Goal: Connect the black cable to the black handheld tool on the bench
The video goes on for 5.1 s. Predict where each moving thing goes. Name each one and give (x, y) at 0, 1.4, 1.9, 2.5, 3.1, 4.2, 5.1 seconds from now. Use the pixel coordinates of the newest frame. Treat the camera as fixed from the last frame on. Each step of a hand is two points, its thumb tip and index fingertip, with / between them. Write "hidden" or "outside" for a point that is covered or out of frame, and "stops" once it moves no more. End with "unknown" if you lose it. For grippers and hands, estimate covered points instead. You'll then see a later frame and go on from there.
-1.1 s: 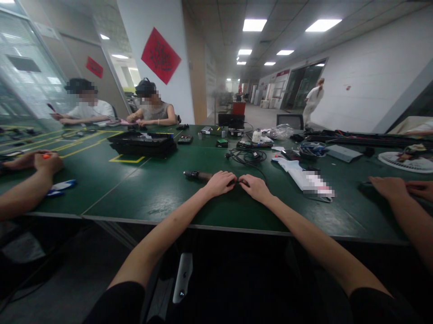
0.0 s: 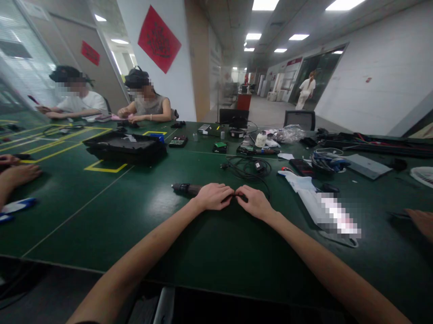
black electric screwdriver: (198, 191) (209, 175) stops
left hand: (231, 199)/(231, 196) (231, 185)/(234, 182) stops
right hand: (239, 197)/(237, 197) (242, 182)/(237, 182) stops

